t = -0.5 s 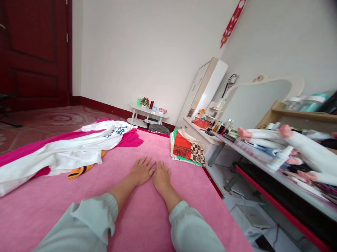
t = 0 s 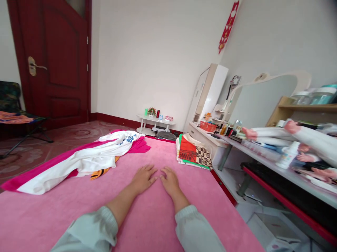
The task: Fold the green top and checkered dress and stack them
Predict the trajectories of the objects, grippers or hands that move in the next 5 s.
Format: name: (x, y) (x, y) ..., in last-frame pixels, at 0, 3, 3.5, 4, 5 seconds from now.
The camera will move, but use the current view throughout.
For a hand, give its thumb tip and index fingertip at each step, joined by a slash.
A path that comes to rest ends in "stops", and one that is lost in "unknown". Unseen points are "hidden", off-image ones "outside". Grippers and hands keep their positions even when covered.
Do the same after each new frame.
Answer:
white T-shirt with blue print: (90, 158) (154, 199) (159, 186) (156, 201) (158, 178)
left hand: (158, 178)/(158, 170) (132, 160)/(129, 155) (123, 142)/(125, 144) (137, 182)/(138, 174) (137, 154)/(134, 148)
right hand: (163, 176)/(161, 170) (165, 176)/(170, 178) (196, 151)/(197, 151) (172, 182)/(172, 176) (175, 164)/(178, 158)

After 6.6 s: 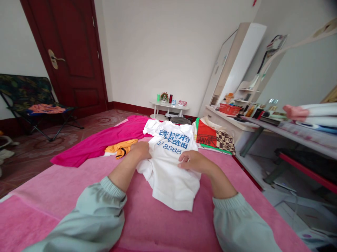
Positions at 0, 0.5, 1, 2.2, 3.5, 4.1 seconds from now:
white T-shirt with blue print: (170, 160) (164, 152) (169, 149) (162, 176) (161, 170) (163, 169)
left hand: (150, 156)/(149, 150) (132, 138)/(134, 135) (143, 147)/(141, 139) (110, 200)/(116, 198) (138, 128)/(138, 129) (165, 143)/(163, 139)
right hand: (180, 167)/(180, 164) (191, 156)/(190, 157) (166, 177)/(171, 168) (239, 250)/(223, 235) (162, 160)/(160, 153) (173, 149)/(169, 148)

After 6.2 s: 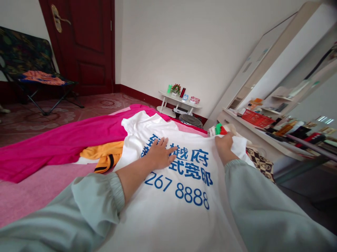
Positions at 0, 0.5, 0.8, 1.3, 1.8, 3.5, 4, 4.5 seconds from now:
white T-shirt with blue print: (171, 193) (171, 193) (167, 193) (164, 194) (162, 193) (169, 194) (168, 190) (165, 210)
left hand: (177, 155)/(178, 147) (177, 155)/(177, 147) (175, 150)/(175, 146) (170, 128)/(172, 114) (175, 130)/(176, 124) (179, 157)/(174, 143) (178, 164)/(175, 144) (132, 222)/(145, 182)

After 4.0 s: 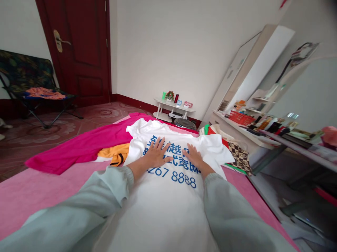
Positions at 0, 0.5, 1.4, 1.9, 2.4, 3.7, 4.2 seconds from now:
white T-shirt with blue print: (167, 182) (165, 193) (168, 207) (169, 207) (170, 207) (165, 190) (166, 189)
left hand: (173, 158)/(170, 143) (142, 195)/(149, 171) (87, 245)/(108, 212) unknown
right hand: (183, 150)/(188, 144) (202, 197)/(199, 179) unknown

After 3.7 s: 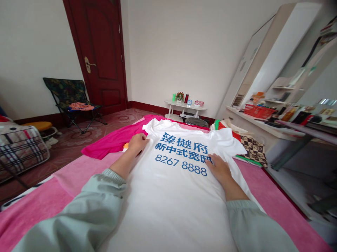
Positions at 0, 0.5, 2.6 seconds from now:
left hand: (148, 140)/(146, 140) (159, 144)/(160, 137) (175, 128)/(173, 128)
right hand: (207, 159)/(209, 155) (202, 157)/(207, 150) (188, 146)/(191, 142)

